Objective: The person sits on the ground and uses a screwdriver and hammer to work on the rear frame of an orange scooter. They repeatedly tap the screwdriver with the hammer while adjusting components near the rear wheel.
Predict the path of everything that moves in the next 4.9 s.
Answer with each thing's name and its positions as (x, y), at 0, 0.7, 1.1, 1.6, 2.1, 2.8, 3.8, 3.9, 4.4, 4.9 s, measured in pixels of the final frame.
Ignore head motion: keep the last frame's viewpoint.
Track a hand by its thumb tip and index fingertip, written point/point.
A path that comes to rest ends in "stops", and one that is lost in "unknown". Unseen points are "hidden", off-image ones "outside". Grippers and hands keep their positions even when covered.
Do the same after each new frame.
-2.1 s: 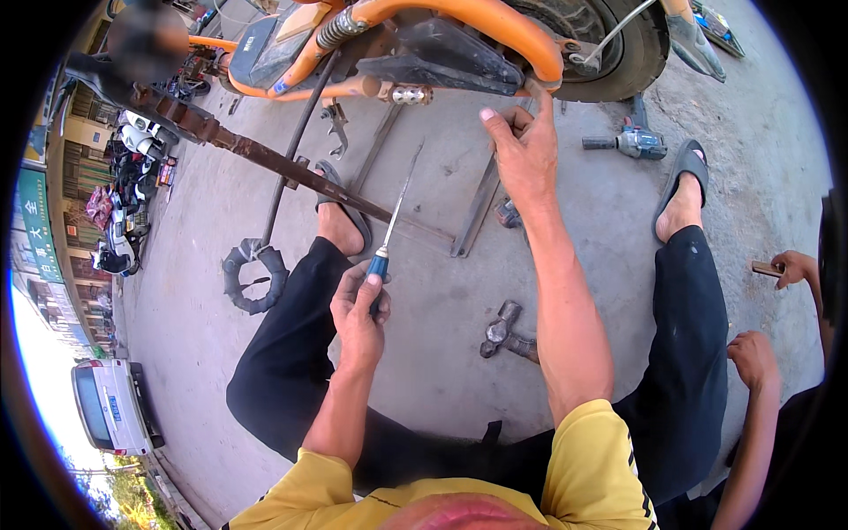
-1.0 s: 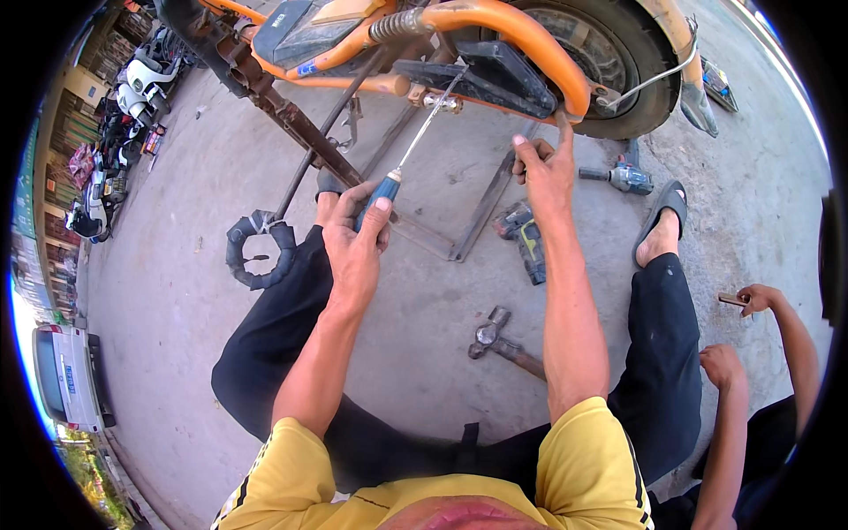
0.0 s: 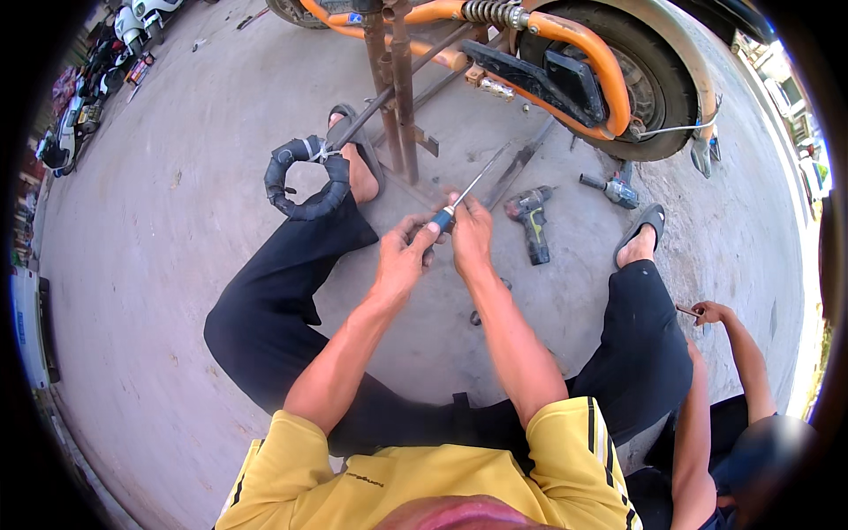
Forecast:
blue-handled screwdriver: (448, 212) (427, 143) (438, 119) (441, 111) (439, 110) (432, 109) (421, 117) stops
left hand: (436, 225)/(439, 222) (417, 158)/(404, 149) (433, 133)/(415, 130) (433, 131)/(413, 126) (432, 133)/(405, 131) (428, 129)/(397, 128) (421, 129)/(399, 146) (419, 121)/(404, 143) (416, 120)/(399, 134) (420, 130)/(394, 143)
right hand: (454, 195)/(443, 191) (431, 130)/(429, 137) (447, 100)/(446, 109) (451, 94)/(451, 103) (450, 96)/(446, 103) (457, 124)/(452, 130) (432, 104)/(421, 113) stops

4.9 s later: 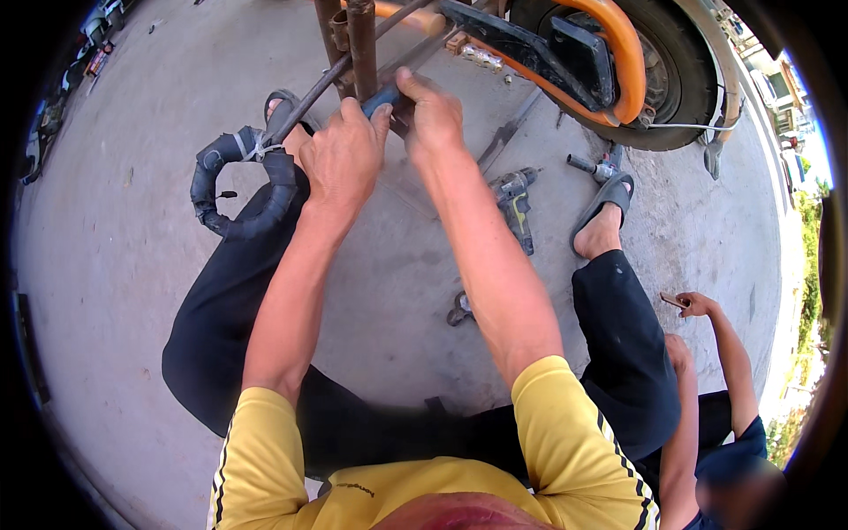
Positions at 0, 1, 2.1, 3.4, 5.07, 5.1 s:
left hand: (387, 108)/(356, 124) (381, 90)/(364, 106) (380, 103)/(373, 135) (374, 93)/(374, 136) (395, 123)/(371, 100) (394, 121)/(369, 100)
right hand: (404, 73)/(391, 79) (409, 71)/(391, 77) (406, 71)/(390, 79) (402, 70)/(389, 79) (473, 29)/(475, 16) (475, 28)/(478, 13)

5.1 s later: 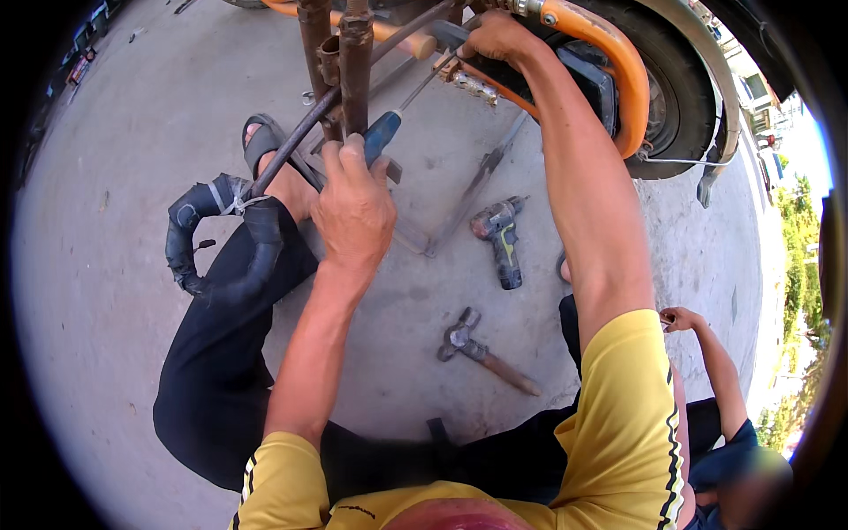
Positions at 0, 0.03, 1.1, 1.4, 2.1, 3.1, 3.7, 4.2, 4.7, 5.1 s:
left hand: (383, 161)/(357, 138) (382, 159)/(356, 137) (386, 153)/(351, 145) (378, 151)/(347, 155) (380, 161)/(341, 153) (370, 129)/(360, 148) (366, 128)/(358, 153) (365, 128)/(357, 150) (373, 145)/(354, 167) (377, 147)/(351, 155)
right hand: (462, 51)/(465, 37) (464, 50)/(468, 34) (471, 63)/(478, 47) (468, 55)/(474, 44) (402, 98)/(391, 99) (400, 99)/(387, 111) (401, 99)/(387, 102) (403, 96)/(391, 100) (400, 99)/(386, 107) (397, 98)/(391, 111)

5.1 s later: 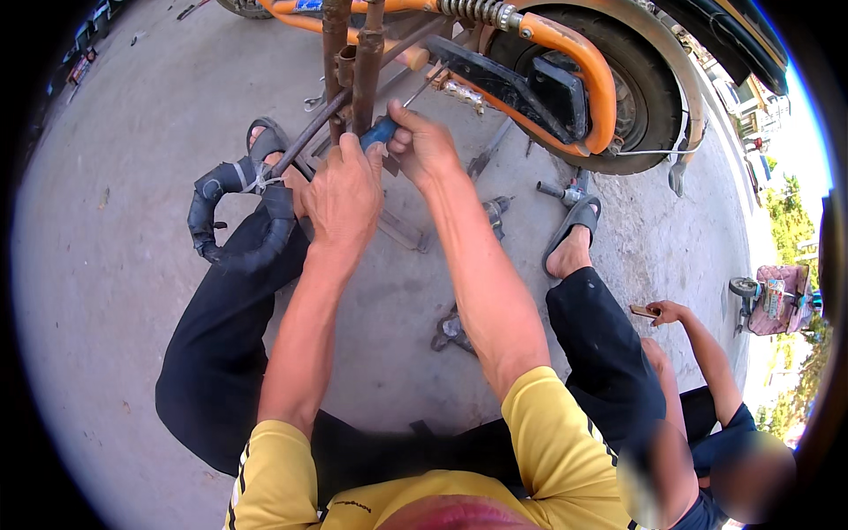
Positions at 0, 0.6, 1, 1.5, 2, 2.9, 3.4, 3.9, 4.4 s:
left hand: (377, 146)/(353, 153) (384, 151)/(351, 161) (387, 146)/(355, 148) (374, 135)/(356, 153) (371, 135)/(366, 166) (389, 153)/(353, 146) (381, 144)/(357, 155) (365, 135)/(369, 175) (364, 133)/(365, 163)

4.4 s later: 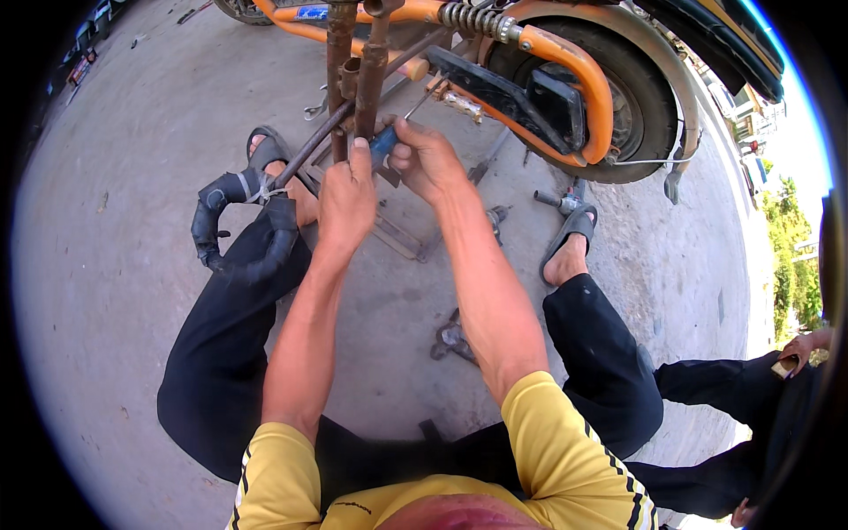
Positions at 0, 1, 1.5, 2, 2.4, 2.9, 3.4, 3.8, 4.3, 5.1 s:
blue-handled screwdriver: (390, 134) (390, 134) (391, 133) (395, 133) (400, 133) (410, 128) (422, 131) (404, 132) (398, 135) (396, 135)
left hand: (366, 144)/(366, 174) (371, 152)/(356, 168) (382, 160)/(357, 163) (384, 166)/(362, 153) (396, 159)/(370, 160) (412, 157)/(379, 149) (426, 159)/(388, 145) (400, 170)/(373, 153) (392, 173)/(367, 158) (389, 173)/(363, 154)
right hand: (399, 115)/(386, 124) (397, 113)/(389, 126) (392, 112)/(392, 135) (463, 78)/(468, 66) (470, 76)/(473, 62) (474, 66)/(472, 63) (476, 65)/(476, 66) (445, 58)/(460, 73) (458, 63)/(461, 63) (466, 61)/(471, 49)

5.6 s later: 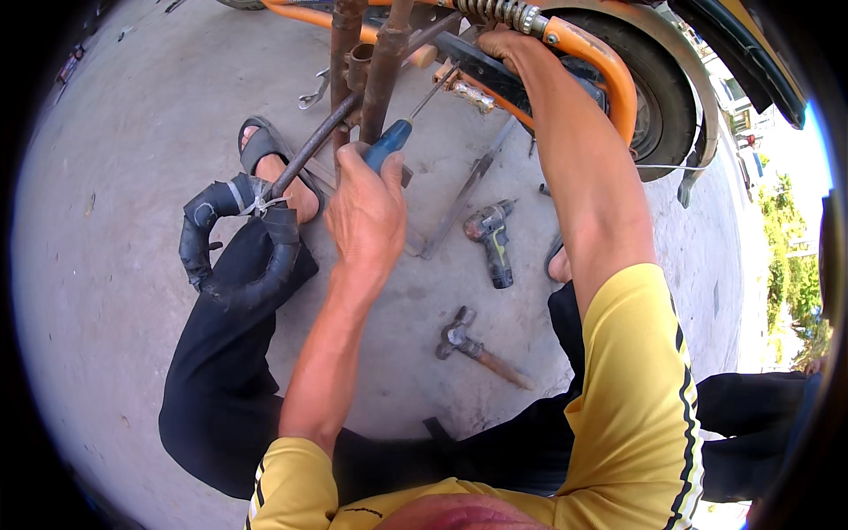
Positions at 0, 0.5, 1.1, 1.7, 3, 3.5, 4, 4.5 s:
blue-handled screwdriver: (403, 127) (402, 128) (400, 127) (402, 126) (404, 126) (408, 127) (405, 127) (404, 168)
left hand: (395, 159)/(362, 154) (383, 148)/(364, 162) (384, 153)/(367, 164) (389, 156)/(367, 147) (400, 168)/(370, 157) (404, 165)/(370, 149) (388, 147)/(381, 163) (374, 173)/(358, 176)
right hand: (469, 43)/(474, 28) (468, 42)/(475, 27) (469, 42)/(476, 25) (468, 42)/(475, 25) (475, 47)/(479, 33) (480, 48)/(482, 36) (470, 45)/(469, 37) (482, 77)/(486, 56)

